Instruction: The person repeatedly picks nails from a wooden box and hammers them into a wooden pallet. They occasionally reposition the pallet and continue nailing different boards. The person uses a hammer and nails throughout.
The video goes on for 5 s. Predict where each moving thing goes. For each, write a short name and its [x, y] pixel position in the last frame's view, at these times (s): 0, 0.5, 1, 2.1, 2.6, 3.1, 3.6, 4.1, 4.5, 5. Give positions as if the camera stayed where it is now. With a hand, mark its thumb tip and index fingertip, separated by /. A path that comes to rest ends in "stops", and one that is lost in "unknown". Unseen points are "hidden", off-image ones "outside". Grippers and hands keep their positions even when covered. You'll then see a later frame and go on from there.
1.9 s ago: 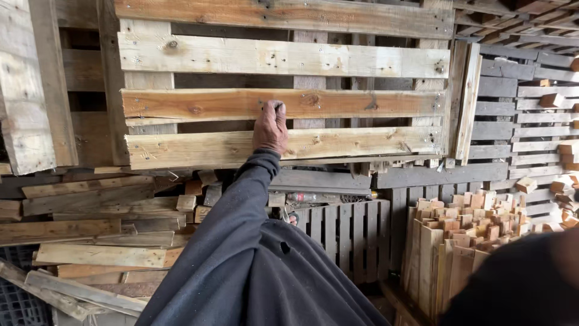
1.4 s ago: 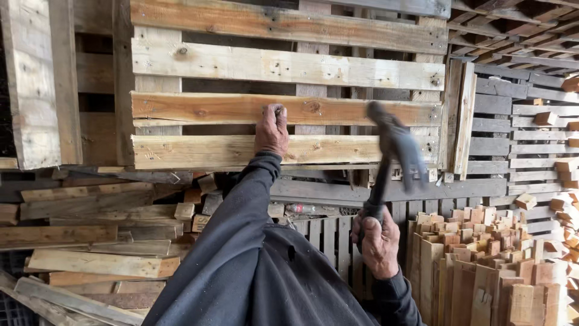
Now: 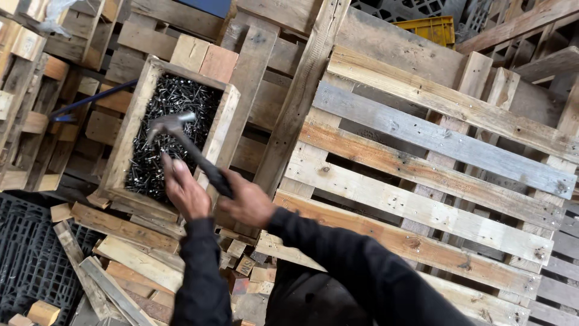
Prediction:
claw hammer with black grip: [193, 152] [182, 165] stops
wooden pallet with six multicolored slats: [432, 186] [432, 186] [432, 186] [402, 197] [403, 189] [454, 159] [517, 150] [449, 147] [422, 150] [400, 157]
left hand: [176, 159]/[166, 152] [217, 194]/[227, 187] [339, 247]/[332, 231] [337, 287]/[356, 260] [332, 286]/[340, 257] [420, 245]/[431, 232] outside/[563, 37] [410, 290]/[407, 249] [349, 287]/[353, 257] [340, 253]/[335, 211]
right hand: [218, 201]/[223, 165] [364, 229]/[354, 245] outside [429, 314]/[448, 298] [558, 317]/[533, 300] outside outside outside [559, 268]/[545, 267] [484, 278]/[472, 278]

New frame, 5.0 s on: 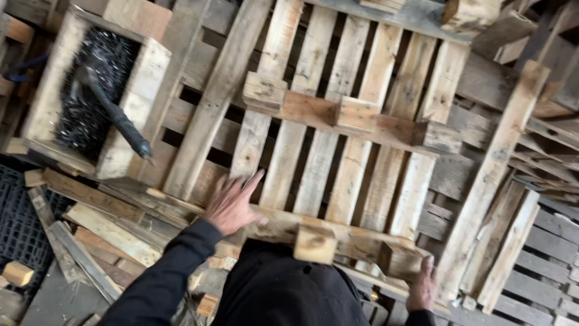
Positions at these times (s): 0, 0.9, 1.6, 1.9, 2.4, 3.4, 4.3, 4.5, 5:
claw hammer with black grip: [109, 107] [109, 107] [109, 107] [109, 107] [109, 107] [109, 107] [109, 107] [109, 107] [121, 111]
wooden pallet with six multicolored slats: [348, 120] [351, 131] [334, 121] [338, 112] [318, 96] [311, 118] [310, 124] [321, 100] [327, 95]
left hand: [264, 213]/[260, 167] [278, 113]/[288, 96] [259, 93]/[274, 70] [256, 79]/[270, 50] [290, 185]/[288, 164] [299, 220]/[310, 194] [311, 206]/[309, 207] [294, 246]/[296, 231] [133, 115]/[138, 121]
right hand: [429, 255]/[423, 258] [418, 243]/[418, 236] [399, 257]/[399, 259] [400, 243]/[393, 244] [371, 227]/[381, 222] [348, 240]/[363, 213] [348, 241]/[364, 214] [346, 237]/[365, 207] [264, 211]/[265, 202]

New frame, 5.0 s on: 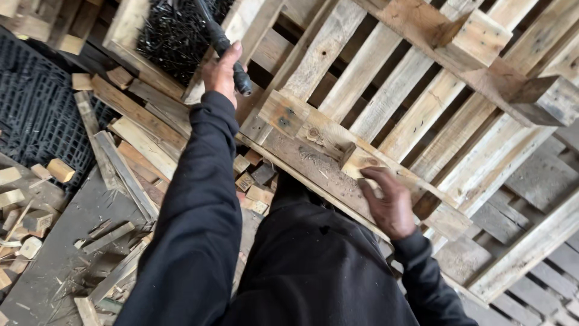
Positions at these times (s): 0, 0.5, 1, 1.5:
claw hammer with black grip: [214, 33] [363, 123] [446, 146] [369, 138]
left hand: [237, 42]/[237, 49] [351, 177]/[343, 171] outside outside
right hand: [360, 185]/[361, 175] [361, 164]/[351, 151] [429, 165]/[418, 160] [393, 146]/[398, 142]

